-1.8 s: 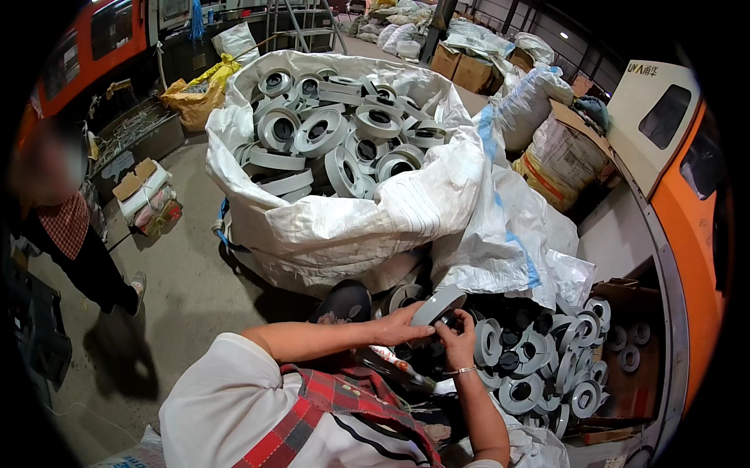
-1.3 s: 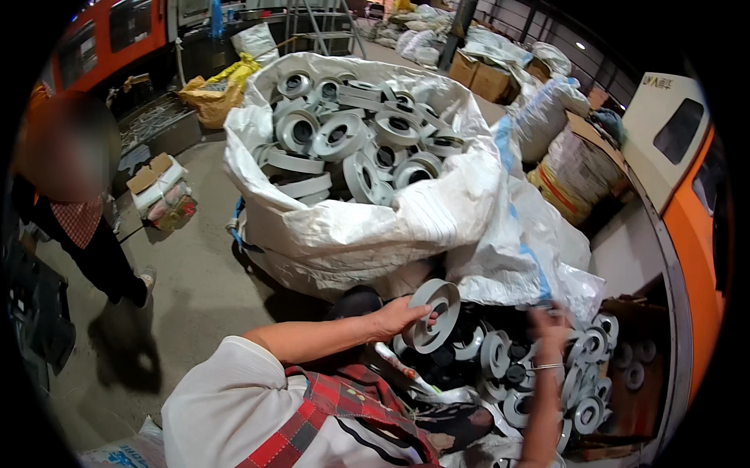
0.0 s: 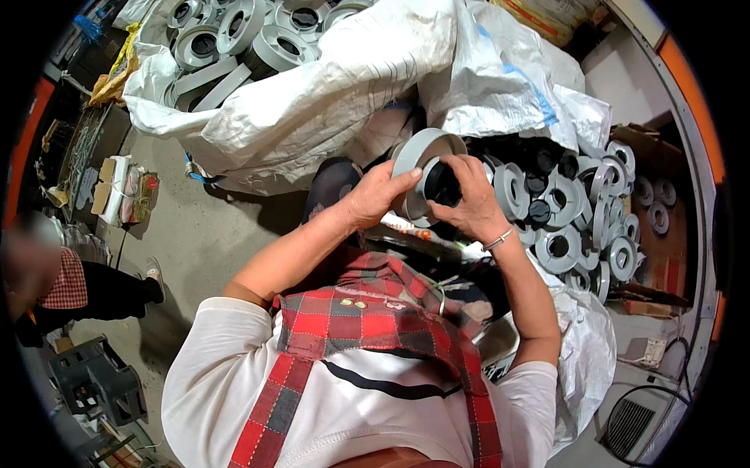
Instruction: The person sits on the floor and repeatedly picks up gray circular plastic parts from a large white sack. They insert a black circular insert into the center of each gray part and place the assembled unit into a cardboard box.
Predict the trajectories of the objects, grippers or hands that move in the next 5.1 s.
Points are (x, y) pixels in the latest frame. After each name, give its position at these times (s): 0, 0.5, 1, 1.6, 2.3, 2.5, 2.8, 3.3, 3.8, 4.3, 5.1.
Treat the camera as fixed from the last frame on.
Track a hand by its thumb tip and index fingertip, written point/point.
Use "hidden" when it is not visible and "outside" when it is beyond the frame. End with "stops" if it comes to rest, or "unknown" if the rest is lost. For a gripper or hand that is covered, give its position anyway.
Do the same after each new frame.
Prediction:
gray plastic ring: (511, 192) (511, 192) (508, 182) (422, 156) (429, 169) (438, 172) (433, 194) (429, 176) outside hidden hidden
black round insert: hidden hidden hidden hidden (443, 169) (448, 183) (444, 204) (445, 185) hidden hidden hidden
gray plastic ring: hidden hidden (423, 191) (423, 191) (423, 191) (423, 191) (423, 191) (423, 191) (423, 191) (417, 191) (454, 133)
left hand: (416, 170)/(423, 175) (421, 182)/(427, 175) (393, 48)/(393, 27) (427, 147)/(428, 151) (425, 166)/(425, 171) (437, 185)/(430, 184) (435, 188)/(428, 197) (431, 189)/(431, 183) (392, 8)/outside (410, 186)/(392, 172) (450, 157)/(439, 125)
right hand: (439, 204)/(447, 161) (435, 198)/(455, 166) (493, 188)/(512, 181) (465, 146)/(468, 140) (436, 189)/(456, 145) (441, 204)/(456, 161) (448, 226)/(441, 186) (432, 201)/(449, 173) (464, 193)/(469, 181) (464, 183)/(468, 170) (529, 139)/(535, 140)

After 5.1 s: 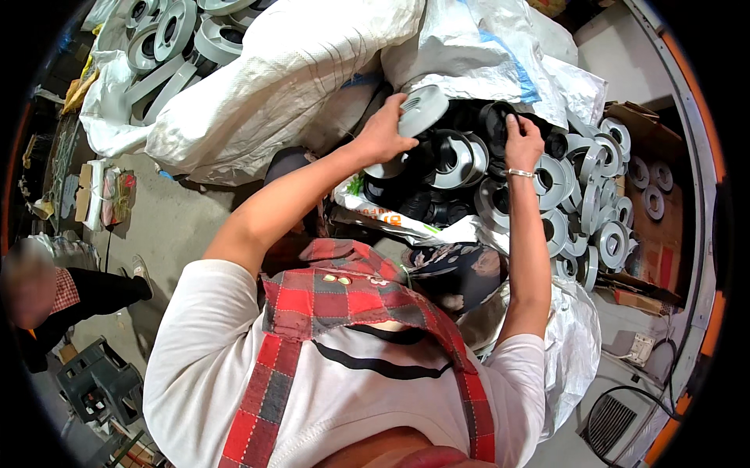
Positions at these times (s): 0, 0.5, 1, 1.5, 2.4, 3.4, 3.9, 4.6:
gray plastic ring: (422, 111) (386, 132) (389, 158) (386, 152) (397, 115) outside stops
black round insert: (502, 119) (407, 141) (404, 165) (407, 155) (409, 130) hidden hidden hidden
gray plastic ring: (384, 164) hidden hidden hidden hidden (385, 146) (431, 142) (397, 155)
black round insert: hidden hidden hidden hidden hidden (442, 167) (445, 134) (414, 162)
left hand: (416, 139)/(404, 104) (386, 146)/(389, 137) (383, 156)/(396, 149) (388, 172)/(393, 159) (393, 161)/(395, 115) (371, 167)/(372, 163) (418, 114)/(427, 124) (394, 139)/(409, 144)
right hand: (509, 116)/(517, 117) (398, 161)/(410, 114) (404, 186)/(393, 144) (397, 182)/(406, 137) (412, 132)/(385, 140) (448, 163)/(449, 156) (463, 126)/(469, 118) (411, 184)/(408, 134)

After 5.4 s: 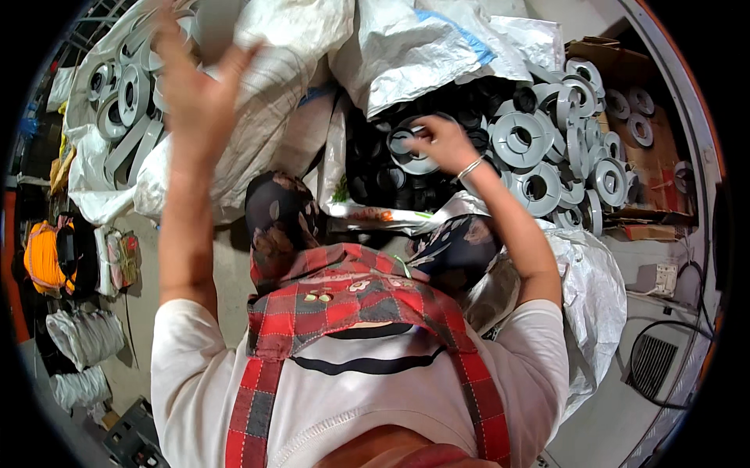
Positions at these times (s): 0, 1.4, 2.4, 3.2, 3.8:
gray plastic ring: (414, 145) (361, 145) (337, 185) (308, 131) (138, 2)
black round insert: hidden (368, 142) (317, 214) (313, 145) (138, 2)
large white bulk sack: (211, 105) (211, 105) (211, 105) (211, 105) (200, 86)
left hand: (258, 33)/outside (356, 132)/(368, 126) (353, 153)/(364, 155) (342, 166)/(340, 141) (213, 72)/(221, 28)
right hand: (410, 137)/(417, 125) (393, 121)/(398, 117) (387, 188)/(358, 165) (371, 133)/(368, 157) (322, 20)/(330, 35)

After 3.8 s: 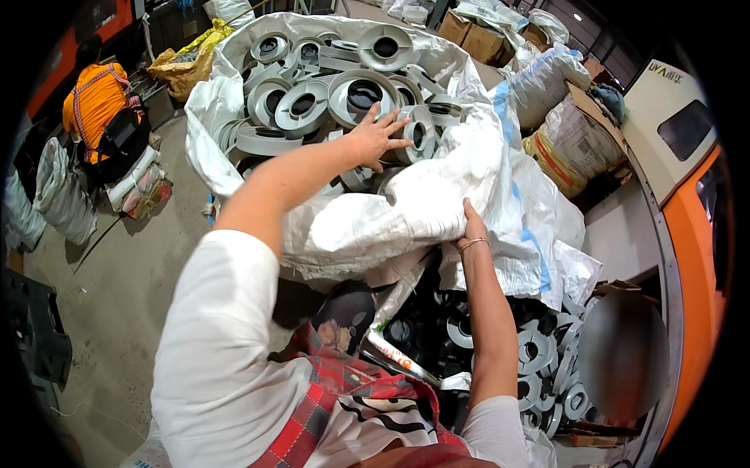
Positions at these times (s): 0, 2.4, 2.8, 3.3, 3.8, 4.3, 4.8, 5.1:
gray plastic ring: (464, 329) (464, 329) (464, 329) (465, 328) (468, 329) (430, 343) (426, 322) (425, 321)
left hand: (378, 170)/(411, 144) (293, 301)/(128, 382) (405, 299)/(425, 253) (419, 344)/(416, 336) (423, 338)/(421, 336) (427, 338)/(414, 342) (422, 322)/(420, 324) (427, 312)/(426, 317)

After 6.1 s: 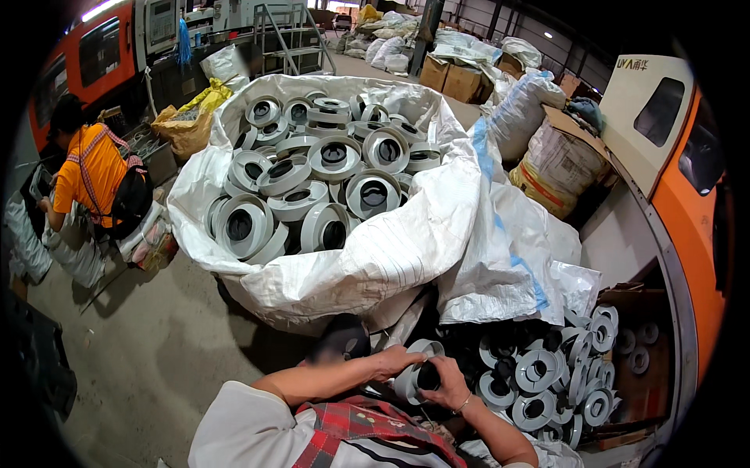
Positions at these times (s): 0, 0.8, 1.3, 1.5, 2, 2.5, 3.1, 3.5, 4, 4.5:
gray plastic ring: (418, 372) (428, 349) (433, 348) (429, 239) hidden hidden hidden hidden hidden hidden
black round insert: (428, 376) (436, 359) (440, 358) hidden hidden hidden hidden hidden hidden hidden
gray plastic ring: (498, 388) (498, 388) (498, 388) (498, 388) (496, 358) (498, 338) (458, 318) (455, 323) (437, 336) (435, 351)
black round insert: hidden hidden hidden hidden hidden hidden hidden hidden (454, 337) (438, 363)
left hand: (422, 358)/(419, 365) (427, 363)/(425, 355) (432, 367)/(433, 352) (424, 295)/(410, 264) (428, 329)/(434, 311) (452, 346)/(441, 327) (445, 316)/(451, 318) (447, 319)/(445, 320) (439, 335)/(441, 334) (433, 351)/(432, 351)
right hand: (423, 390)/(430, 359) (440, 354)/(434, 358) (441, 362)/(431, 376) (453, 365)/(460, 360) (489, 357)/(495, 345) (497, 346)/(498, 343) (475, 327)/(463, 321) (491, 335)/(493, 331) (444, 350)/(459, 324) (434, 379)/(439, 345)

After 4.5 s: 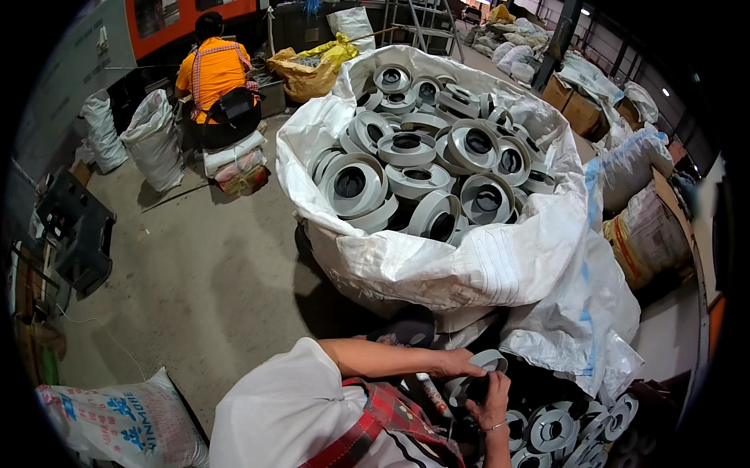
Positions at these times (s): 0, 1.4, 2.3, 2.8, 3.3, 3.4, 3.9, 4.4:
gray plastic ring: (483, 374) (514, 165) (481, 193) stops
black round insert: (482, 387) hidden (482, 196) stops
gray plastic ring: hidden (522, 428) (509, 425) (503, 425) (504, 369) (502, 366) (500, 366) (496, 371)
black round insert: hidden hidden hidden hidden (517, 366) (514, 367) (504, 373) (497, 382)
left hand: (483, 374)/(480, 373) (545, 233)/(554, 163) (471, 374)/(472, 370) (467, 378)/(467, 373) (499, 388)/(502, 374) (491, 375)/(494, 366) (493, 375)/(493, 367) (488, 384)/(495, 366)
right hand: (469, 401)/(491, 372) (502, 384)/(511, 386) (510, 426)/(521, 419) (496, 417)/(508, 414) (511, 367)/(512, 360) (514, 366)/(514, 362) (487, 381)/(520, 364) (481, 390)/(510, 370)

